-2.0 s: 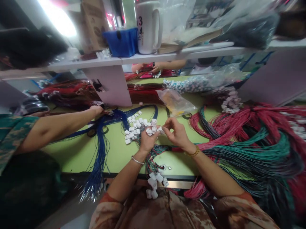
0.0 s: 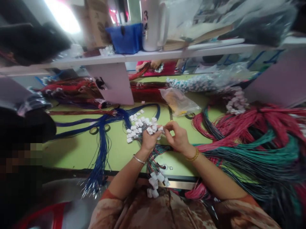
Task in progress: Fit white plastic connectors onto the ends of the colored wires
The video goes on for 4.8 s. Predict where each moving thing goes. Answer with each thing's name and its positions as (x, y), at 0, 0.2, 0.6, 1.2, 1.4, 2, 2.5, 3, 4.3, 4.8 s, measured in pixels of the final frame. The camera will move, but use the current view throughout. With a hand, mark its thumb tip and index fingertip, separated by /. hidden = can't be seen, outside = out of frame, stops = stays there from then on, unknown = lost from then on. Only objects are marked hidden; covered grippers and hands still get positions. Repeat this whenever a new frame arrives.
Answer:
left hand: (164, 131)/(161, 127) (163, 130)/(160, 126) (164, 130)/(161, 126) (164, 131)/(162, 127) (164, 131)/(162, 126) (161, 128)/(158, 125) (159, 124)/(158, 121) (162, 127)/(160, 125) (163, 130)/(158, 127) (160, 128)/(157, 127)
right hand: (165, 129)/(166, 129) (165, 132)/(163, 130) (166, 129)/(167, 126) (167, 127)/(170, 126) (168, 129)/(169, 128) (166, 127)/(165, 123) (174, 123)/(173, 122) (172, 118)/(172, 118) (167, 126)/(167, 126) (162, 133)/(158, 129)

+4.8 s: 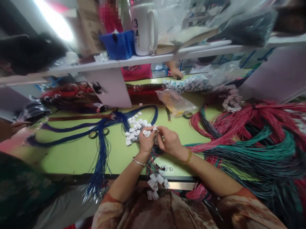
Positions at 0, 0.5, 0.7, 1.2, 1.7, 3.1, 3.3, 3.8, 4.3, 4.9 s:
left hand: (157, 130)/(154, 129) (158, 128)/(158, 130) (166, 135)/(159, 134) (159, 130)/(157, 133) (163, 135)/(164, 126) (164, 135)/(161, 131) (161, 134)/(159, 131) (158, 128)/(156, 131) (158, 129)/(158, 124) (161, 132)/(160, 127)
right hand: (159, 135)/(155, 131) (182, 116)/(181, 118) (176, 120)/(174, 120) (173, 119)/(174, 121) (167, 122)/(166, 122) (166, 133)/(163, 132) (164, 137)/(158, 132) (172, 121)/(170, 121) (168, 117)/(169, 118) (163, 124)/(161, 124)

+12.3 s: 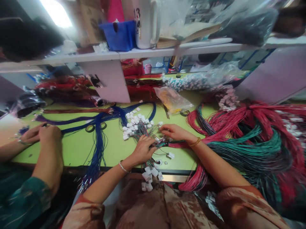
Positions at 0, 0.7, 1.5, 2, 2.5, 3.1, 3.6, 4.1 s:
left hand: (155, 148)/(157, 145) (166, 166)/(159, 168) (136, 137)/(132, 134) (145, 127)/(141, 122) (148, 132)/(151, 124) (148, 127)/(147, 124) (147, 127)/(146, 126) (147, 128)/(148, 128)
right hand: (161, 132)/(160, 134) (153, 135)/(155, 135) (140, 133)/(143, 136) (151, 131)/(148, 131) (164, 119)/(165, 119) (154, 120)/(153, 119) (152, 124)/(152, 123) (152, 128)/(147, 129)

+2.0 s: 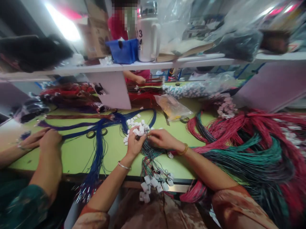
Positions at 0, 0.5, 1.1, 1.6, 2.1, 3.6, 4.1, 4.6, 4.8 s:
left hand: (146, 134)/(142, 129) (149, 138)/(152, 131) (149, 133)/(148, 131) (148, 134)/(147, 133) (148, 134)/(149, 134) (149, 134)/(150, 132) stops
right hand: (151, 137)/(148, 138) (165, 125)/(165, 125) (154, 126)/(154, 126) (152, 131)/(152, 130) (153, 135)/(148, 136) (169, 120)/(171, 119) (171, 95)/(174, 93) unknown

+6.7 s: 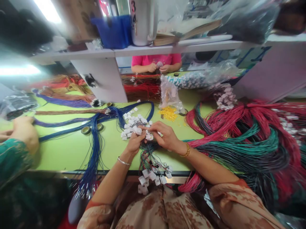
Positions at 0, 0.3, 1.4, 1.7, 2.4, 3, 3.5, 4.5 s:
left hand: (148, 132)/(148, 131) (147, 132)/(148, 131) (147, 131)/(147, 130) (147, 132)/(147, 131) (147, 131)/(146, 130) (148, 131)/(147, 131) (146, 130)/(145, 130) (159, 142)/(154, 137)
right hand: (153, 131)/(148, 133) (153, 131)/(148, 133) (151, 131)/(154, 127) (151, 131)/(154, 129) (150, 130)/(155, 126) (150, 131)/(155, 126) (150, 139)/(145, 133) (173, 131)/(172, 132)

